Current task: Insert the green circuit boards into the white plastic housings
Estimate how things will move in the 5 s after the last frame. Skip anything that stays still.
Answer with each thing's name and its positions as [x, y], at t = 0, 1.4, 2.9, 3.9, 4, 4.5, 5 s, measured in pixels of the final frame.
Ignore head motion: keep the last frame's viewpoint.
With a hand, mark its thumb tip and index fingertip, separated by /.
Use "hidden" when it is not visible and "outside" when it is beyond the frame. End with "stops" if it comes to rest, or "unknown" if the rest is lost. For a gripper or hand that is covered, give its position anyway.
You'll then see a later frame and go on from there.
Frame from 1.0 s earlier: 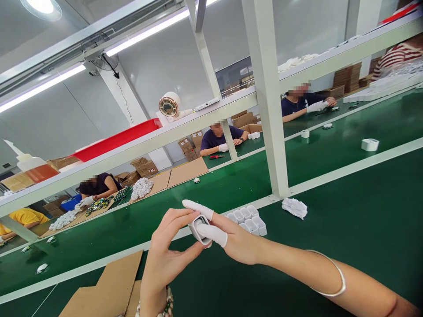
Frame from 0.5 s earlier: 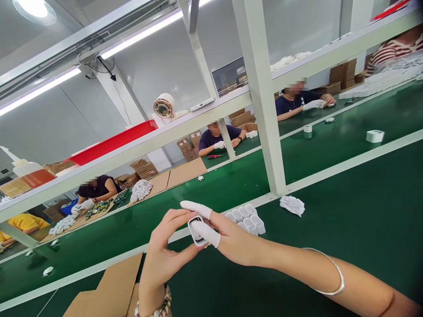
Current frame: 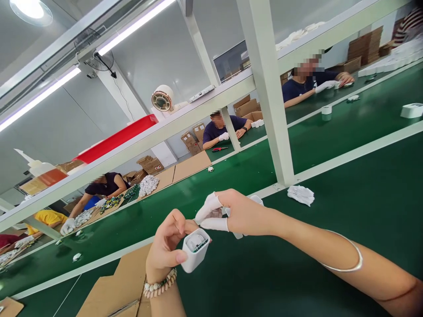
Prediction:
white plastic housing with circuit board: [195, 250] [199, 259] [200, 258] [197, 265] stops
left hand: [186, 259]/[182, 233] [188, 264]/[185, 234] [196, 261]/[189, 234] [194, 272]/[182, 240] [193, 271]/[182, 239] [191, 279]/[181, 243] [191, 273]/[182, 240]
right hand: [205, 227]/[198, 224] [203, 239]/[191, 235] [210, 241]/[202, 242] [208, 243]/[204, 240] [209, 239]/[203, 240] [206, 249]/[203, 250] [207, 244]/[207, 244]

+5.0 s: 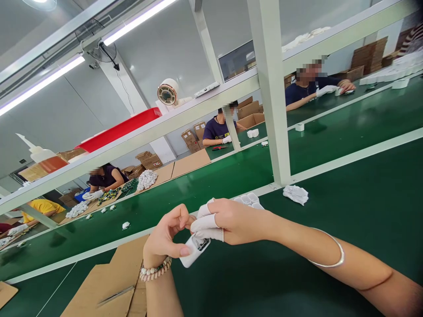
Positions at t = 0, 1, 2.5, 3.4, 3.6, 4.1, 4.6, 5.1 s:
white plastic housing with circuit board: [195, 249] [212, 195] [282, 166] stops
bunch of empty white housings: [247, 202] [247, 202] [244, 214] stops
left hand: [189, 256]/[181, 228] [193, 200]/[192, 200] unknown
right hand: [204, 232]/[205, 233] [216, 202]/[209, 195] [260, 200]/[254, 192] [258, 221]/[253, 195] [258, 220]/[255, 194] [258, 221]/[254, 197] [258, 223]/[254, 198] [258, 224]/[251, 203]

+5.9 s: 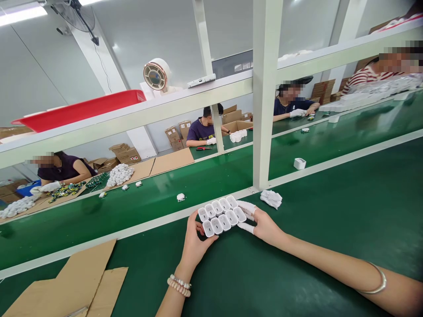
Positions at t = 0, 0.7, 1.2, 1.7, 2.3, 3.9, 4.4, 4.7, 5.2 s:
bunch of empty white housings: [221, 216] [222, 219] [223, 223] [211, 272] [192, 272] [244, 206] stops
white plastic housing: [208, 229] [209, 231] [208, 229] [209, 229] [209, 227] [205, 223] [191, 218] stops
green circuit board with white padding: [181, 197] [181, 197] [181, 197] [181, 197] [181, 197] [227, 174] [217, 201] [211, 212] [211, 210]
left hand: [215, 235]/[199, 211] [216, 238]/[200, 213] [216, 238]/[200, 213] [216, 237]/[201, 213] [216, 235]/[201, 212] [208, 232]/[204, 231] [189, 227]/[189, 202] [184, 233]/[193, 205] [186, 229]/[194, 203]
right hand: [238, 225]/[234, 202] [238, 229]/[232, 208] [238, 228]/[233, 208] [235, 230]/[232, 207] [234, 233]/[232, 207] [223, 175]/[222, 171] [226, 217]/[215, 190] [221, 226]/[210, 205] [221, 221]/[210, 208]

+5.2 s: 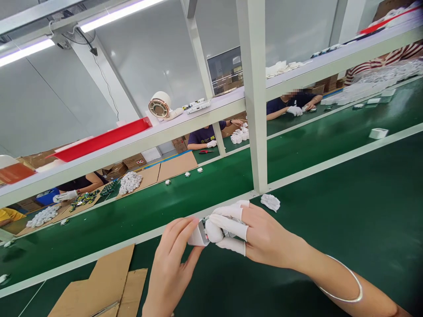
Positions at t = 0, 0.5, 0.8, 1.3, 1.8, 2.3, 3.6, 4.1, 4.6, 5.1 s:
white plastic housing: [198, 233] [199, 237] [199, 235] [210, 238] [206, 236] [199, 235] [195, 237] [204, 238] [208, 241] [206, 251]
green circuit board with white padding: [212, 231] [208, 235] [206, 233] [216, 234] [209, 234] [198, 233] [194, 235] [206, 238] [210, 241] [211, 243]
left hand: [195, 241]/[200, 221] [200, 244]/[203, 224] [202, 241]/[198, 220] [211, 243]/[206, 228] [209, 242]/[198, 227] [203, 242]/[191, 227] [199, 245]/[184, 226] [208, 249]/[185, 225] [212, 253]/[188, 221] [200, 252]/[193, 226]
right hand: [221, 236]/[212, 226] [218, 240]/[206, 221] [213, 257]/[207, 220] [220, 236]/[212, 227] [215, 267]/[206, 203] [211, 259]/[199, 219] [215, 279]/[196, 242] [221, 268]/[204, 238] [216, 268]/[205, 244] [217, 254]/[207, 239]

